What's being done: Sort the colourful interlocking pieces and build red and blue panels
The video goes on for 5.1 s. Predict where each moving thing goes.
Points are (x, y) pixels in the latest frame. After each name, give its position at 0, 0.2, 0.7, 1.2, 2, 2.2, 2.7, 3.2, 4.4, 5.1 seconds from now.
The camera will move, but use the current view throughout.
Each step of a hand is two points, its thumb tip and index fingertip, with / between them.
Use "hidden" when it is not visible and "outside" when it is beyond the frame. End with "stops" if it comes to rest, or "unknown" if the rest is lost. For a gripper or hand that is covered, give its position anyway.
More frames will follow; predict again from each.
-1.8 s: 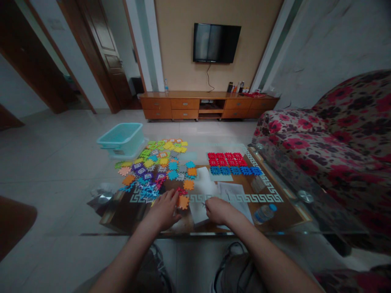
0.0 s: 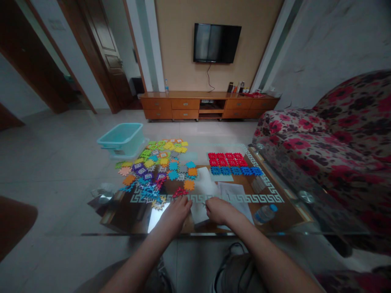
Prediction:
orange interlocking square piece: hidden hidden hidden hidden hidden (192, 201) (189, 196) (189, 195) (194, 193) (192, 190)
orange interlocking square piece: (189, 185) (189, 185) (189, 185) (189, 185) (192, 187) (195, 186) (208, 179) (200, 187) (197, 190) (194, 189)
right hand: (208, 211)/(207, 211) (208, 211)/(207, 211) (208, 209)/(208, 210) (199, 201)/(191, 189) (196, 194)/(196, 189) (198, 191)/(197, 181) (209, 181)/(206, 172) (202, 184)/(199, 178) (200, 186)/(200, 183) (197, 201)/(190, 183)

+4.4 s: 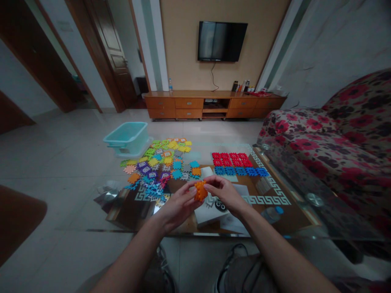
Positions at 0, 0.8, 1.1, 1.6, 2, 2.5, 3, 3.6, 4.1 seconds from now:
orange interlocking square piece: (199, 192) (196, 189) (197, 190) (201, 188) (200, 187) (199, 188) (201, 186) (201, 185) (196, 182)
left hand: (198, 190)/(200, 183) (200, 192)/(197, 188) (201, 194)/(198, 188) (200, 193)/(201, 188) (202, 197)/(202, 190) (203, 201)/(202, 188) (203, 200)/(199, 184) (202, 195)/(199, 184) (197, 190)/(195, 182)
right hand: (204, 186)/(204, 183) (201, 201)/(194, 182) (201, 202)/(194, 183) (206, 196)/(199, 178) (204, 197)/(197, 178) (203, 197)/(198, 179) (206, 195)/(202, 176) (206, 195)/(201, 176) (203, 192)/(206, 177)

